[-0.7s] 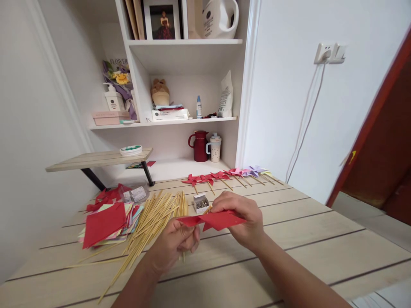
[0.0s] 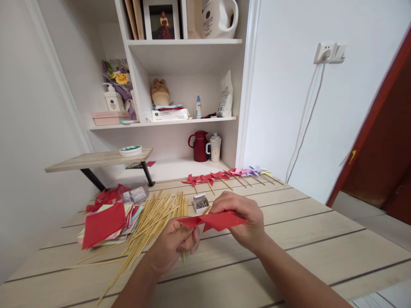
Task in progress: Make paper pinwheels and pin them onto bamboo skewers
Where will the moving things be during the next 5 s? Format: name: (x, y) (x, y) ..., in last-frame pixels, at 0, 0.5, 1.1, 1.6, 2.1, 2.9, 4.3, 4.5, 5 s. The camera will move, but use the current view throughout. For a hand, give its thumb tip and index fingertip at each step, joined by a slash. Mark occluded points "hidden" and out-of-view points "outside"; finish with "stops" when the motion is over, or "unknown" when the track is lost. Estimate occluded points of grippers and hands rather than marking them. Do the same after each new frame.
red paper pinwheel on a bamboo skewer: (213, 220) (213, 220) (214, 221) (215, 219) (214, 226) (204, 242) (212, 245) (210, 244) (205, 247)
left hand: (195, 223)/(189, 247) (194, 223)/(194, 244) (195, 223)/(197, 241) (194, 222)/(199, 240) (187, 230)/(193, 240) (173, 250)/(181, 255) (175, 256)/(181, 255) (174, 256)/(180, 255) (164, 257)/(172, 253)
right hand: (216, 210)/(213, 216) (215, 211)/(213, 216) (215, 211)/(212, 217) (215, 211)/(213, 217) (213, 215)/(213, 222) (203, 239)/(199, 226) (219, 242)/(204, 235) (213, 239)/(203, 231) (210, 243)/(198, 227)

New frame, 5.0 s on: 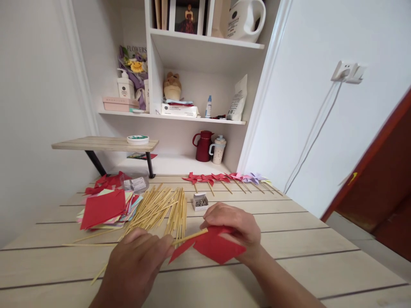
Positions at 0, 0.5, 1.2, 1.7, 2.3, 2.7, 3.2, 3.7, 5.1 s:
red paper pinwheel on a bamboo skewer: (209, 242) (184, 203) (196, 167) (188, 177) (195, 177) (204, 173) (189, 183) (184, 187) (182, 196)
left hand: (168, 247)/(175, 244) (165, 227)/(169, 235) (202, 186)/(200, 190) (198, 196)/(201, 197) (200, 196)/(204, 202) (195, 202)/(191, 193) (177, 193)/(175, 192) (177, 192)/(175, 197) (185, 199)/(167, 176)
right hand: (216, 240)/(206, 222) (221, 198)/(217, 181) (211, 190)/(210, 192) (201, 198)/(194, 203) (196, 206)/(198, 201) (202, 198)/(203, 199) (191, 211)/(194, 213) (189, 215)/(193, 217) (205, 201)/(202, 201)

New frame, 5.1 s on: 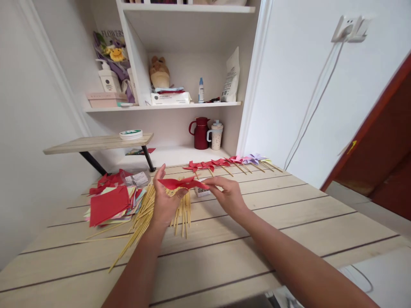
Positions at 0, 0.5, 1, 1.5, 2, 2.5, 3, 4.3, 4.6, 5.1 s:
red paper pinwheel on a bamboo skewer: (182, 184) (185, 209) (188, 200) (175, 180) (177, 182) (180, 181) (178, 179) (189, 161) (188, 159) (206, 147)
left hand: (186, 186)/(165, 167) (192, 190)/(173, 166) (201, 197)/(174, 165) (183, 182)/(174, 168) (180, 185)/(178, 179) (181, 183)/(180, 186) (178, 180)/(178, 185) (172, 185)/(180, 190) (173, 186)/(181, 190) (181, 190)/(186, 193)
right hand: (205, 186)/(202, 186) (216, 183)/(208, 182) (215, 180)/(207, 181) (198, 194)/(196, 195) (200, 192)/(197, 193) (201, 192)/(197, 192) (199, 193)/(197, 195) (201, 188)/(198, 195) (201, 187)/(198, 193) (209, 176)/(210, 174)

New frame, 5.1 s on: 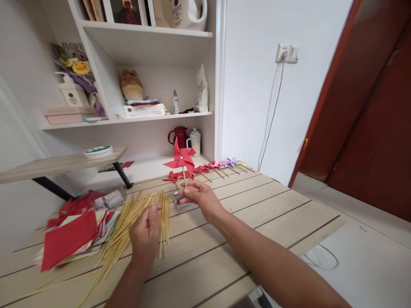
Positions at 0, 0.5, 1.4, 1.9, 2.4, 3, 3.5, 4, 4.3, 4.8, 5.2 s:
red paper pinwheel on a bamboo skewer: (182, 158) (208, 151) (208, 165) (207, 168) stops
red paper square with diagonal slits: (69, 238) (69, 238) (69, 238) (69, 238) (69, 238) (69, 238) (69, 238) (69, 238) (69, 238) (79, 235) (82, 232)
left hand: (155, 209)/(161, 210) (168, 214)/(175, 216) (186, 221)/(189, 229) (190, 226)/(191, 236) (188, 224)/(187, 236) (127, 207)/(136, 205) (125, 209)/(134, 210) (98, 208)/(107, 210) (75, 226)/(82, 223) (84, 244)/(86, 234) (88, 242)/(86, 231)
right hand: (182, 190)/(184, 187) (212, 169)/(215, 173) (216, 174)/(216, 177) (215, 173)/(216, 178) (221, 171)/(219, 177) (221, 170)/(218, 176) (192, 193)/(192, 201) (179, 221)/(185, 228) (179, 220)/(183, 226) (180, 221)/(181, 227) (182, 221)/(180, 225)

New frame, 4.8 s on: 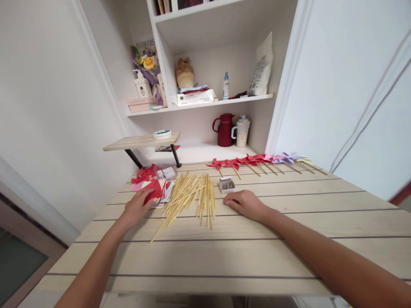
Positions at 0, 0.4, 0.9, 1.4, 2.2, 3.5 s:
red paper square with diagonal slits: (152, 191) (153, 189) (151, 189) (140, 185) (227, 189) (234, 203)
left hand: (155, 198)/(154, 191) (156, 197)/(154, 190) (149, 195)/(153, 189) (134, 189)/(136, 188) (220, 190)/(227, 187) (231, 205)/(243, 208)
right hand: (226, 202)/(226, 207) (227, 202)/(224, 206) (227, 202)/(224, 205) (228, 201)/(226, 207) (244, 172)/(228, 179) (231, 184)/(228, 189)

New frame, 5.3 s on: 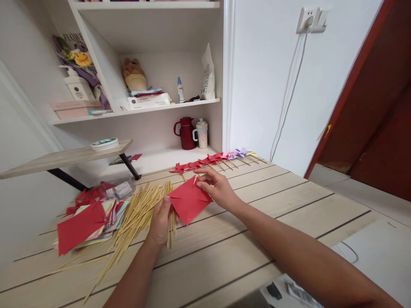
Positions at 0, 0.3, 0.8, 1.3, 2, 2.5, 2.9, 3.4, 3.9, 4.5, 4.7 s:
red paper square with diagonal slits: (190, 199) (190, 199) (180, 198) (185, 186) (186, 183) (185, 188) (182, 189) (189, 175) (184, 185) (179, 189) (180, 191)
left hand: (168, 195)/(179, 204) (181, 197)/(182, 211) (169, 194)/(173, 192) (176, 195)/(182, 205) (174, 194)/(180, 210) (174, 195)/(184, 207) (170, 193)/(173, 207) (152, 181)/(165, 180) (172, 187)/(175, 184) (176, 190)/(178, 190) (176, 190)/(178, 189)
right hand: (198, 184)/(194, 174) (197, 183)/(195, 174) (191, 186)/(187, 182) (194, 186)/(196, 174) (196, 184)/(197, 169) (195, 186)/(196, 170) (195, 181)/(196, 171) (201, 176)/(203, 169) (196, 184)/(197, 169) (192, 189)/(197, 166) (191, 192)/(190, 182)

